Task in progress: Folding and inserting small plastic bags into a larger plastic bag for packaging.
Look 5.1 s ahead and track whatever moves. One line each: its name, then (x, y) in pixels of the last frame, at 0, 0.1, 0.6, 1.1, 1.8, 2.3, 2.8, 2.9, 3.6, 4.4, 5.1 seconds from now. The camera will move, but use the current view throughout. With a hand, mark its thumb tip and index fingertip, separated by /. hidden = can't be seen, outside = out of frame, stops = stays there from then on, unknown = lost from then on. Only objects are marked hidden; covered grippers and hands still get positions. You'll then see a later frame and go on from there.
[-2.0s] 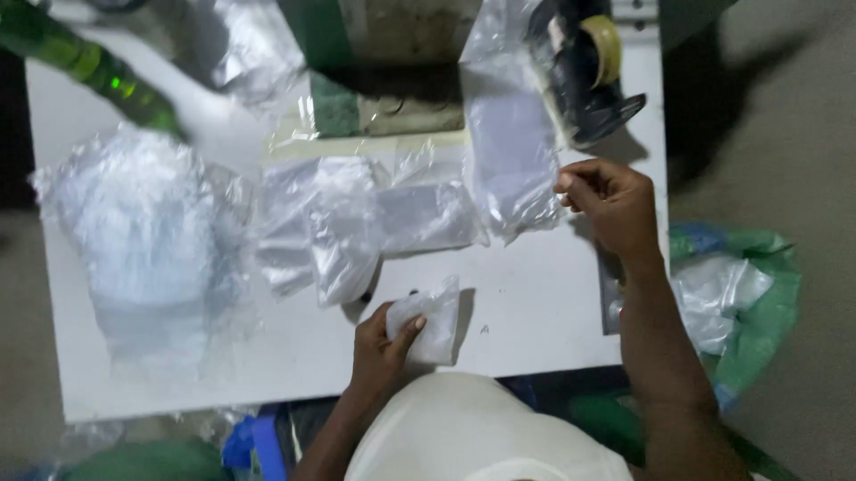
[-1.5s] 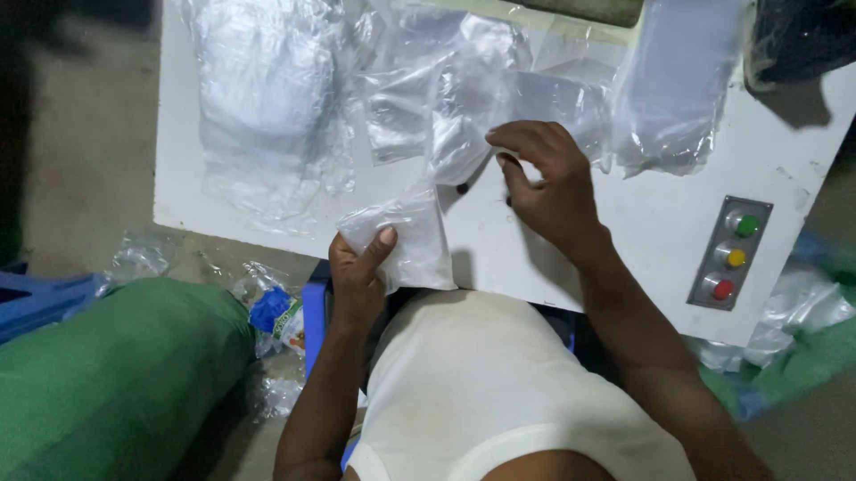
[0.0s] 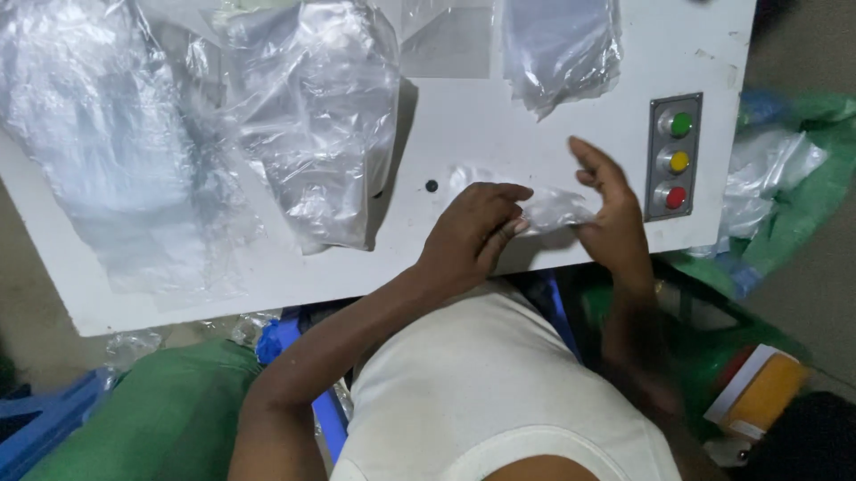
folded clear plastic bag packet: (535, 207) (532, 207) (482, 221) (476, 236) (433, 195) (421, 177) (421, 185) (421, 187) (439, 173) (460, 218) (451, 239)
left hand: (518, 217)/(517, 214) (499, 197)/(503, 202) (469, 191)/(466, 185) (461, 213)/(455, 212) (419, 210)/(413, 216) (415, 190)/(408, 185) (414, 209)/(407, 198) (415, 209)/(407, 199) (459, 201)/(466, 191) (433, 197)/(430, 177) (425, 233)/(421, 214)
right hand: (564, 208)/(572, 153) (526, 232)/(529, 187) (489, 188)/(489, 184) (484, 206)/(489, 200) outside outside outside outside (560, 112)/(562, 120) (669, 186)/(673, 186) (460, 247)/(465, 222)

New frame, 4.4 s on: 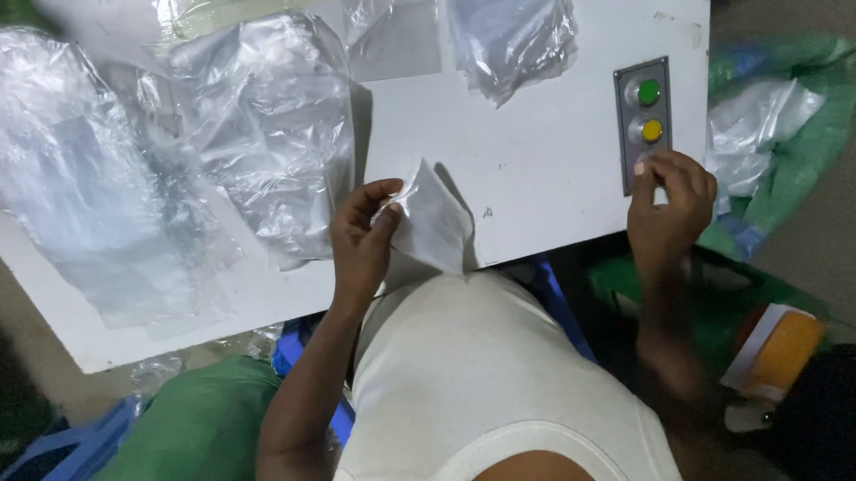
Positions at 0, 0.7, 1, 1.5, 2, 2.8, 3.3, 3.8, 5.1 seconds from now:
folded clear plastic bag packet: (432, 220) (423, 245) (352, 196) (312, 277) (289, 257) (293, 241) stops
folded clear plastic bag packet: hidden hidden hidden (310, 159) (418, 161) (468, 176) (444, 179) (456, 218) (456, 229)
left hand: (400, 204)/(396, 184) (391, 242)/(384, 224) (244, 229)/(224, 213) (326, 284)/(296, 254) (307, 252)/(254, 242) (415, 182)/(400, 153) (385, 194)/(382, 175) (448, 192)/(446, 173) (439, 206)/(435, 182)
right hand: (644, 162)/(647, 161) (440, 248)/(441, 222) (372, 200)/(371, 183) (329, 163)/(361, 109) (429, 134)/(439, 105) (425, 209)/(416, 164) (411, 201)/(390, 166) (459, 181)/(461, 176) (464, 202)/(464, 176)

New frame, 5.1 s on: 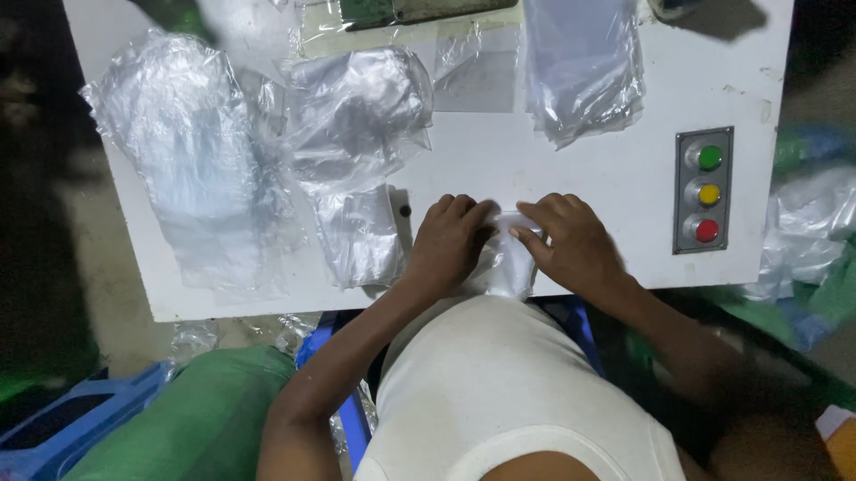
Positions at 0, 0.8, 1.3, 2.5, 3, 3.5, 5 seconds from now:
folded clear plastic bag packet: (503, 254) (497, 257) (500, 257) (502, 257) (500, 262) (495, 260) (457, 243)
left hand: (490, 230)/(490, 207) (489, 239)/(473, 238) (490, 245)/(480, 240) (495, 255)/(481, 246) (489, 258)/(480, 253) (480, 250)/(467, 250) (432, 235)/(411, 255)
right hand: (515, 230)/(519, 206) (511, 235)/(524, 239) (521, 235)/(533, 245) (513, 251)/(523, 255) (508, 271)/(529, 267) (523, 261)/(521, 236) (807, 12)/(798, 21)

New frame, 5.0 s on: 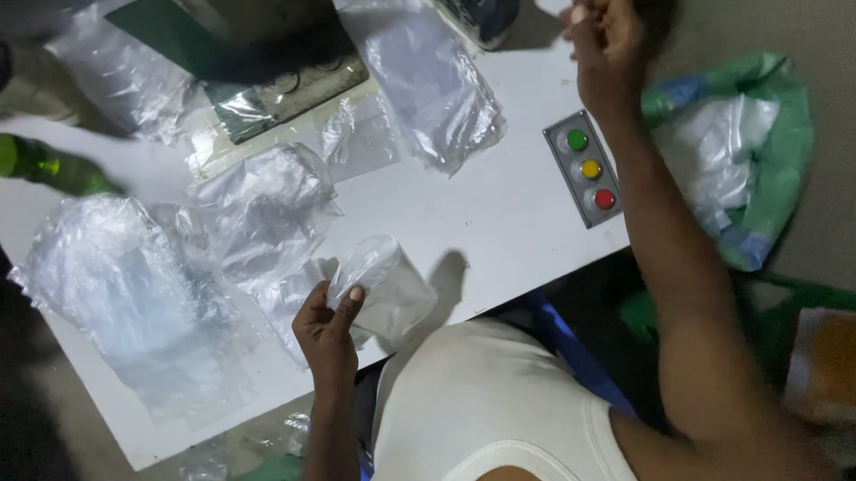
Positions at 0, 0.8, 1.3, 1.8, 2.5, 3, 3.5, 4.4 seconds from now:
folded clear plastic bag packet: (384, 287) (350, 303) (345, 289) (390, 267) (418, 286) (404, 296) (427, 289) (414, 297)
left hand: (358, 288)/(345, 314) (324, 309)/(320, 334) (332, 313)/(330, 312) (413, 281)/(416, 274) (403, 286)/(401, 284) (400, 291)/(400, 291) (401, 282)/(404, 282) (414, 289)/(406, 292)
right hand: (578, 14)/(578, 21) (519, 2)/(525, 20) (522, 41)/(529, 46) (437, 257)/(438, 263) (434, 267)/(431, 211) (417, 273)/(404, 268) (433, 297)/(430, 278) (429, 311)/(434, 303)

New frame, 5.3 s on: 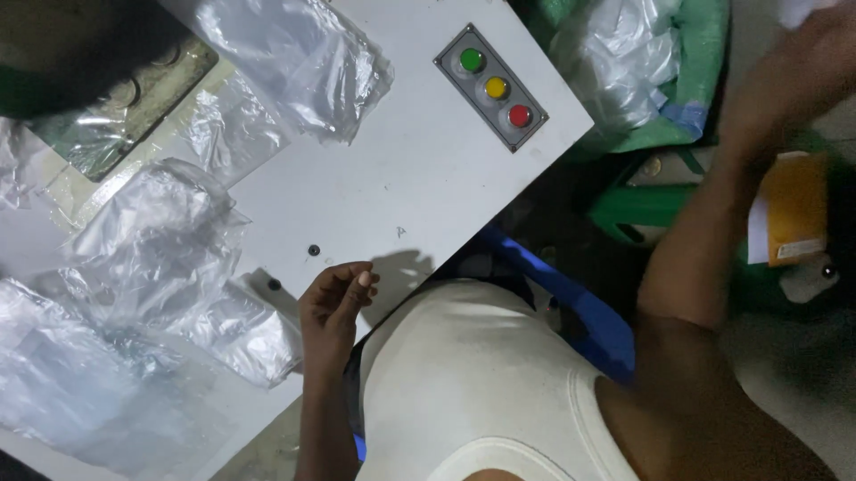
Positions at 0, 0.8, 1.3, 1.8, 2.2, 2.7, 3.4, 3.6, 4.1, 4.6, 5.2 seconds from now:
folded clear plastic bag packet: (243, 334) (246, 332) (353, 246) hidden hidden hidden hidden hidden hidden hidden hidden
stack of flat clear plastic bags: (297, 60) (297, 60) (297, 60) (297, 60) (279, 67) (273, 209) (297, 288) (290, 288) (257, 247) (336, 268) (294, 252)
left hand: (364, 275)/(369, 267) (247, 337)/(200, 358) (282, 304)/(263, 288) (307, 278)/(306, 268) (301, 293)/(301, 281) (324, 267)/(283, 242) (324, 314)/(318, 310) (308, 295)/(305, 279) (290, 263)/(285, 263) (332, 300)/(335, 304) (263, 303)/(243, 292)
right hand: (800, 21)/(809, 24) (302, 305)/(279, 278) (348, 240)/(346, 212) (615, 32)/(639, 22) (284, 58)/outside (316, 262)/(307, 215) (274, 190)/(262, 188) (328, 251)/(316, 275) (292, 263)/(298, 234) (381, 258)/(375, 241) (335, 269)/(302, 264)

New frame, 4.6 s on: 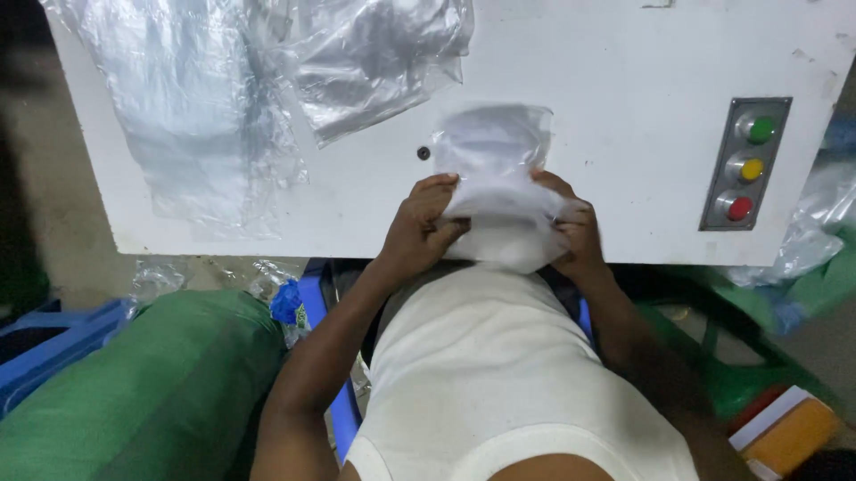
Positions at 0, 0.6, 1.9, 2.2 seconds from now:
stack of flat clear plastic bags: (498, 191) (497, 148) (543, 175) (531, 200)
left hand: (468, 213)/(461, 216) (431, 166)/(413, 139) outside outside/(580, 414)
right hand: (526, 214)/(531, 195) (495, 190)/(484, 164) (554, 184)/(563, 148) (545, 204)/(552, 176)

